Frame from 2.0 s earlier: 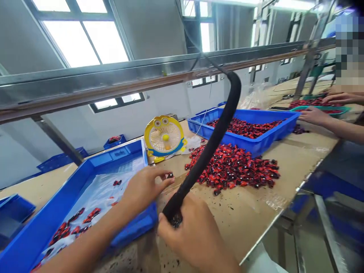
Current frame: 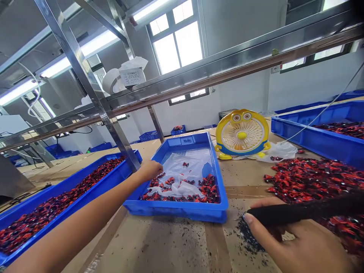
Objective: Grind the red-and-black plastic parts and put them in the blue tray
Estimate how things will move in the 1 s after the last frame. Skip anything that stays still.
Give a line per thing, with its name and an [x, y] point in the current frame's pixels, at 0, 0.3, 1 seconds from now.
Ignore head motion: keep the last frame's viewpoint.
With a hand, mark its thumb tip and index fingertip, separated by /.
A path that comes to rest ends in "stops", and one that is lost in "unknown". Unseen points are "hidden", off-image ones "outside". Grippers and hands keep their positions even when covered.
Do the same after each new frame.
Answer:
black rotary grinder with flexible shaft: [290, 213] [280, 216] [284, 217]
left hand: [171, 171]/[172, 166] [158, 181]/[160, 176] [153, 189]/[155, 185]
right hand: [251, 207]/[252, 207] [245, 207]/[248, 207] [248, 220]/[247, 218]

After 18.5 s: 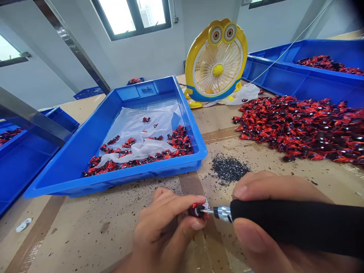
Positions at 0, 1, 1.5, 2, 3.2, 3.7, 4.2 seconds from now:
black rotary grinder with flexible shaft: [290, 221] [323, 218] [312, 222] [315, 222] hidden [307, 210] hidden
red-and-black plastic part: [197, 210] [197, 207] [196, 209] [197, 208] [193, 204] [191, 202] [195, 204]
left hand: [205, 218]/[207, 203] [202, 214]/[204, 198] [204, 218]/[205, 200] [203, 217]/[204, 200] [196, 210]/[200, 195] [197, 204]/[196, 193] [200, 207]/[201, 193]
right hand: [205, 233]/[231, 199] [247, 203]/[261, 193] [224, 194]/[245, 176] [241, 203]/[256, 195] unknown

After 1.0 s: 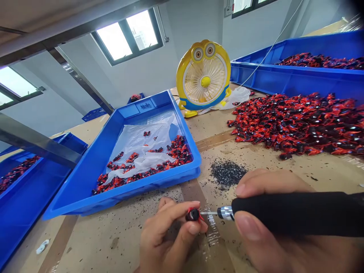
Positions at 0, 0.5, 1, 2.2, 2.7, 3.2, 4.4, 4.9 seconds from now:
black rotary grinder with flexible shaft: [290, 213] [275, 217] [285, 218] hidden [280, 208] hidden [262, 204] [275, 143]
left hand: [199, 221]/[200, 205] [201, 225]/[201, 207] [199, 223]/[200, 206] [193, 217]/[195, 203] [193, 211]/[194, 200] [196, 214]/[197, 201] unknown
right hand: [231, 206]/[241, 196] [208, 200]/[225, 182] [228, 206]/[237, 198] unknown

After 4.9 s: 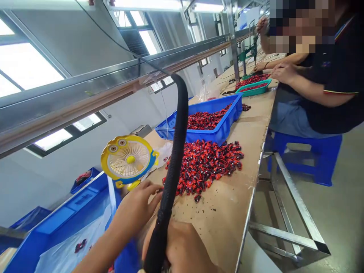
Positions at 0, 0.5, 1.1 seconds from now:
black rotary grinder with flexible shaft: [162, 224] [173, 210] [164, 242]
left hand: [160, 191]/[163, 190] [144, 183]/[141, 181] outside/[93, 266]
right hand: [145, 272]/[148, 257] [160, 258]/[158, 243] outside

